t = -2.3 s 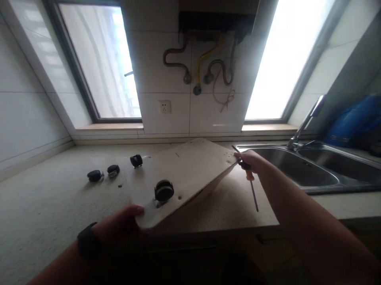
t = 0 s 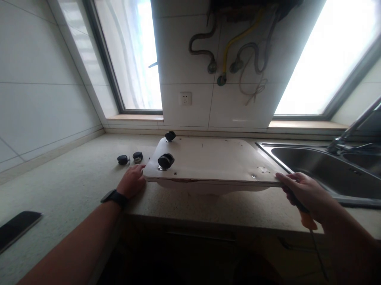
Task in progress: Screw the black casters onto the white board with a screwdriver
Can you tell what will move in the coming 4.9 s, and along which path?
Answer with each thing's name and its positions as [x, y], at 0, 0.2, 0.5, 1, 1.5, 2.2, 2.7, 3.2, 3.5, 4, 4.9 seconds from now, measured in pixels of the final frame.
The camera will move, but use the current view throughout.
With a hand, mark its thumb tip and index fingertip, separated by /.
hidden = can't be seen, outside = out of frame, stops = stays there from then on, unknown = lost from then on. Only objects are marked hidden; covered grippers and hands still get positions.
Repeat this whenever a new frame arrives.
white board: [211, 161] [215, 163] [225, 172] [223, 177] [209, 173] stops
orange and black screwdriver: [308, 222] [322, 234] [309, 249] [282, 278] [242, 244] [291, 239] [336, 246] [284, 179] [263, 174] [256, 178] [255, 176]
right hand: [276, 174]/[281, 181] [284, 181]/[289, 181] [304, 226]/[300, 209] [252, 262]/[231, 221] [224, 244]/[212, 203] [255, 185]/[258, 196] [289, 191]/[288, 198] [299, 180]/[305, 173] [275, 179]/[276, 175] [255, 185]/[254, 183] [253, 190]/[253, 184]

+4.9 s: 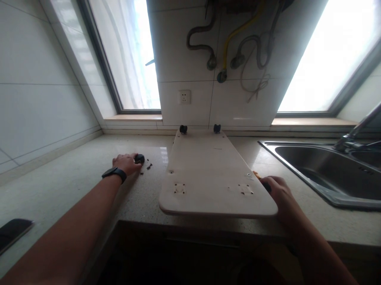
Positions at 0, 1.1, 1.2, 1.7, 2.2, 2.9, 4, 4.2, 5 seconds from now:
black caster: [139, 159] [154, 154] [163, 151] [212, 167] [240, 172] [252, 174] [252, 177] [252, 181] [250, 181]
left hand: [141, 164]/[137, 155] [152, 151]/[151, 149] [157, 148]/[161, 145] [212, 180]/[210, 155] [240, 190]/[250, 166] [241, 218]/[232, 192] [245, 217]/[242, 193] [245, 219]/[241, 198] [245, 218]/[240, 199]
right hand: [257, 193]/[257, 186] [258, 187]/[258, 184] [259, 185]/[260, 183] [252, 164]/[244, 163] [244, 177]/[239, 171] [252, 180]/[242, 165] [246, 187]/[250, 175] [247, 191]/[250, 178] [247, 190]/[252, 179]

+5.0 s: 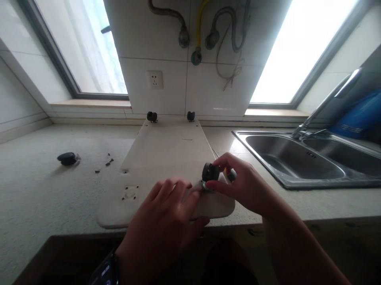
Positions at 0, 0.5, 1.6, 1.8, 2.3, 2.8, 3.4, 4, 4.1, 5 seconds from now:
right hand: [207, 183]/[215, 171] [208, 183]/[214, 167] [208, 180]/[211, 165] [207, 181]/[210, 165] [208, 181]/[210, 164] [208, 180]/[210, 165] [208, 180]/[209, 164] stops

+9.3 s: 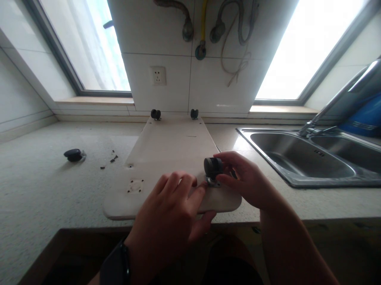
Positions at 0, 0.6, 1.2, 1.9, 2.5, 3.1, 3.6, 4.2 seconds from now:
left hand: [209, 208]/[204, 189] [209, 209]/[203, 190] [209, 208]/[203, 190] [188, 214]/[195, 198] [96, 161]/[98, 162] [103, 168]/[104, 169] [112, 162]/[114, 161] [110, 156]/[111, 156]
right hand: [215, 176]/[214, 158] [215, 175]/[213, 158] [215, 175]/[213, 157] [232, 177]/[232, 166] [234, 177]/[231, 168] stops

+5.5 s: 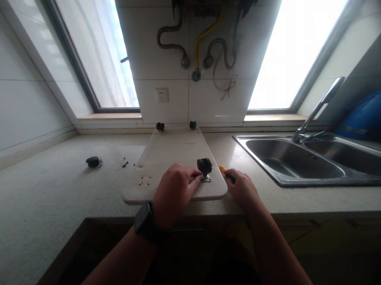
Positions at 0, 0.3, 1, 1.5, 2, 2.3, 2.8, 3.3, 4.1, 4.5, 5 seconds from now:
left hand: [201, 178]/[204, 175] [200, 180]/[202, 177] [199, 181]/[200, 178] [199, 181]/[199, 179] [200, 184]/[203, 181] [200, 186]/[203, 181] [206, 203]/[203, 180] stops
right hand: [226, 179]/[225, 173] [228, 179]/[225, 174] [227, 180]/[224, 174] [227, 179]/[224, 174] [227, 180]/[224, 174] [228, 174]/[225, 166] [210, 174]/[208, 161] [210, 177]/[209, 162] [208, 173]/[207, 159] stops

